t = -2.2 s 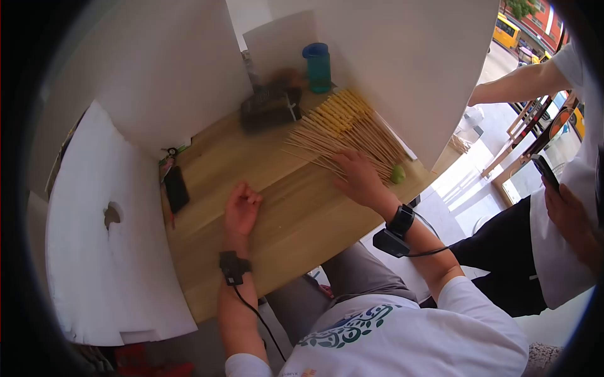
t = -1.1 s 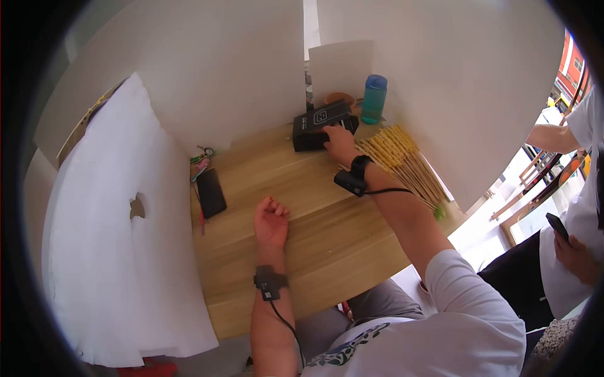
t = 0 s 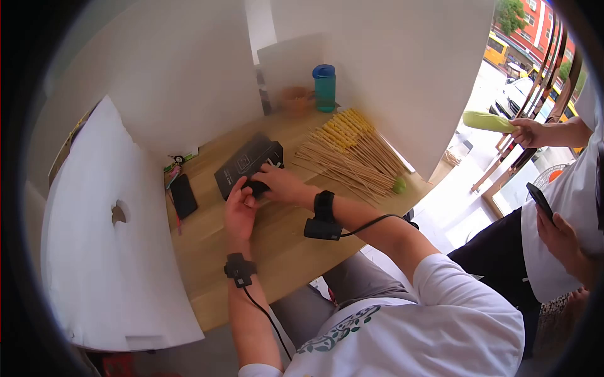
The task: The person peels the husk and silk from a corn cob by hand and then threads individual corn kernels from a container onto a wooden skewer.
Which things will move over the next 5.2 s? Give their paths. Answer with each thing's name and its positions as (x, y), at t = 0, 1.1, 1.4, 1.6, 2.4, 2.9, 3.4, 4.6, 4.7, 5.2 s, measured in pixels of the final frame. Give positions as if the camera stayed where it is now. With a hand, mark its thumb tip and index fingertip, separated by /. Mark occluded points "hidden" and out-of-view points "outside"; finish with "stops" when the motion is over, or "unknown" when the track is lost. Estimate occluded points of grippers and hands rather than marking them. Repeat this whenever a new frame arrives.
corn cob in green husk: (489, 122) (489, 122) (489, 122) (342, 187) (326, 202) (320, 199) (319, 190) (328, 194) (345, 193) (377, 198)
left hand: (238, 191)/(245, 178) (258, 193)/(263, 182) (315, 193)/(314, 168) (324, 195)/(327, 169) (319, 227)/(300, 200) (319, 220)/(306, 202) (325, 206)/(314, 188) (284, 195)/(308, 196) (294, 197)/(312, 199) (322, 220)/(307, 195)
right hand: (267, 194)/(257, 180) (357, 250)/(350, 242) (366, 236)/(359, 229) (367, 235)/(361, 229) (342, 209)/(336, 206) (342, 179)/(335, 188) (336, 161)/(331, 162) (352, 213)/(344, 212) (355, 214)/(347, 213) (387, 219)/(380, 217)

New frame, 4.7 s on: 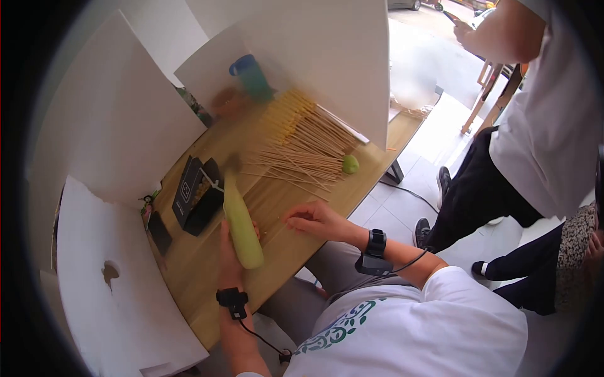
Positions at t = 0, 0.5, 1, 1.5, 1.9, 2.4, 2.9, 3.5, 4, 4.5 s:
corn cob in green husk: (241, 222) (264, 219) (275, 231) (266, 250) (249, 243) (251, 242) (258, 243) (293, 240) (268, 217) (272, 210)
left hand: (226, 220)/(248, 214) (264, 232)/(245, 210) (271, 270)/(254, 239) (265, 272)/(242, 251) (265, 270)/(240, 245) (262, 270)/(250, 246) (265, 269)/(251, 244) (282, 268)/(266, 237) (257, 237)/(245, 219) (259, 235)/(249, 220)
right hand: (292, 221)/(286, 220) (329, 220)/(322, 218) (327, 220)/(319, 220) (288, 223)/(284, 212) (282, 241)/(282, 240) (283, 225)/(281, 221) (291, 218)/(289, 215) (326, 199)/(321, 195) (420, 101)/(412, 100) (367, 74)/(360, 71)

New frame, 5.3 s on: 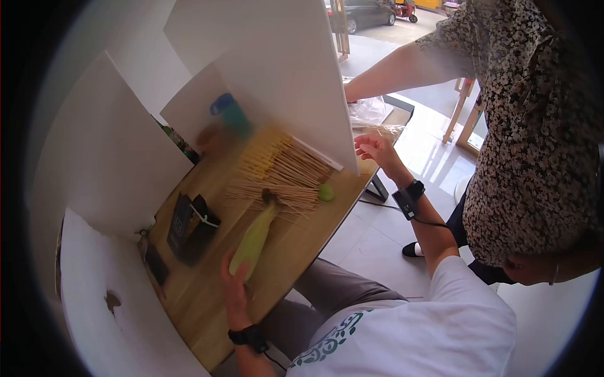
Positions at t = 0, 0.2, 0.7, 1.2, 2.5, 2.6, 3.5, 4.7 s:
corn cob in green husk: (253, 243) (253, 243) (253, 245) (248, 243) (239, 237) (237, 238) (239, 248) (244, 245)
left hand: (246, 262)/(238, 250) (246, 264)/(237, 250) (244, 264)/(237, 250) (234, 265)/(230, 251) (242, 263)/(223, 249) (240, 263)/(221, 249) (236, 284)/(226, 264) (244, 276)/(231, 258)
right hand: (363, 144)/(355, 142) (365, 167)/(359, 166) (374, 171)/(370, 169) (403, 148)/(397, 143) (478, 173)/(458, 156) (466, 179)/(442, 167) (261, 237)/(257, 232) (267, 246)/(268, 243)

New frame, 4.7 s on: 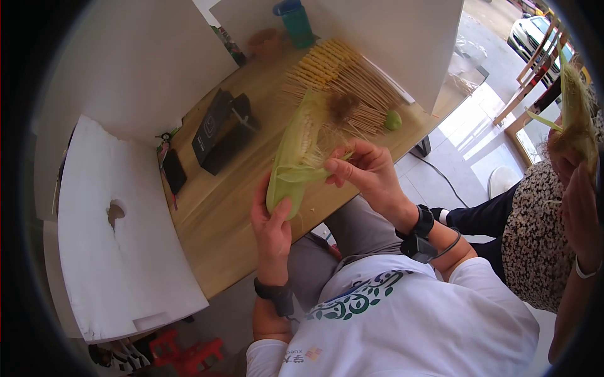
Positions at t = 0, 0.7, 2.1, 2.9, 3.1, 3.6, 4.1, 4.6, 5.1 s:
corn cob in green husk: (297, 158) (312, 171) (330, 173) (311, 162) (304, 162) (277, 156) (272, 157) stops
partly husked corn cob: (575, 113) (575, 113) (575, 113) (575, 113) (575, 113) (575, 113) (575, 113) (439, 170) (329, 195)
left hand: (285, 198)/(271, 172) (303, 210)/(286, 181) (315, 212)/(304, 181) (305, 202)/(288, 171) (297, 201)/(280, 171) (275, 187)/(259, 167) (318, 177)/(302, 150) (417, 153)/(414, 139) (317, 199)/(298, 171)
right hand: (332, 164)/(333, 161) (351, 148)/(349, 149) (385, 159)/(382, 156) (407, 169)/(394, 149) (427, 198)/(405, 193) (516, 158)/(500, 188) (518, 162)/(517, 177) (511, 254)/(508, 196) (340, 242)/(321, 209)

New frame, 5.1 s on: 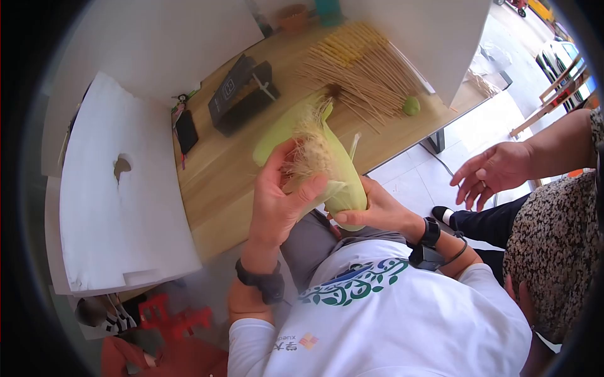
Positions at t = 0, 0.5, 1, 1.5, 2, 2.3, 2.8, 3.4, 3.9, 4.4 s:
corn cob in green husk: (283, 130) (283, 130) (283, 130) (283, 130) (290, 122) (335, 102) (478, 103) (505, 112) (505, 112) hidden
partly husked corn cob: (335, 170) (323, 167) (347, 162) (349, 154) (392, 154) (394, 168) (406, 178) (391, 159) (309, 130) (224, 177)
left hand: (323, 173)/(308, 143) (311, 161)/(292, 141) (333, 164)/(314, 129) (330, 150)/(316, 125) (285, 145)/(265, 125) (316, 139)/(319, 122) (480, 118)/(470, 120) (489, 148)/(474, 115) (277, 166)/(289, 151) (199, 172)/(212, 156)
right hand: (339, 220)/(326, 184) (332, 200)/(321, 171) (361, 180)/(332, 181) (360, 170)/(343, 171) (405, 165)/(384, 166) (406, 179)/(387, 180) (416, 187)/(399, 178) (403, 189)/(384, 183) (319, 146)/(309, 139) (227, 206)/(232, 167)

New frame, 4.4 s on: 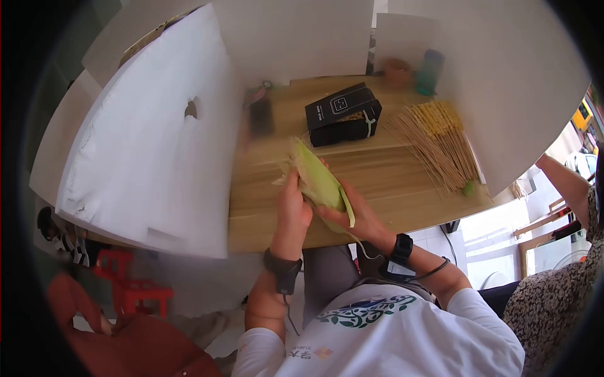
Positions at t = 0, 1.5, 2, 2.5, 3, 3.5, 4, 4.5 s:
partly husked corn cob: (317, 183) (272, 176) stops
piece of green fruit: (469, 188) (476, 186) (477, 183) (532, 229) hidden hidden hidden (527, 260)
left hand: (293, 166)/(311, 158) (257, 150)/(237, 142) (342, 133)/(341, 126) (312, 133)/(315, 132) (320, 131)/(321, 131) stops
right hand: (321, 212)/(331, 179) (481, 192)/(489, 185) (489, 184)/(488, 178) (550, 184)/(522, 173) (578, 197)/(570, 208) (589, 252)/(578, 260) (578, 282)/(564, 276) (556, 249)/(532, 238)

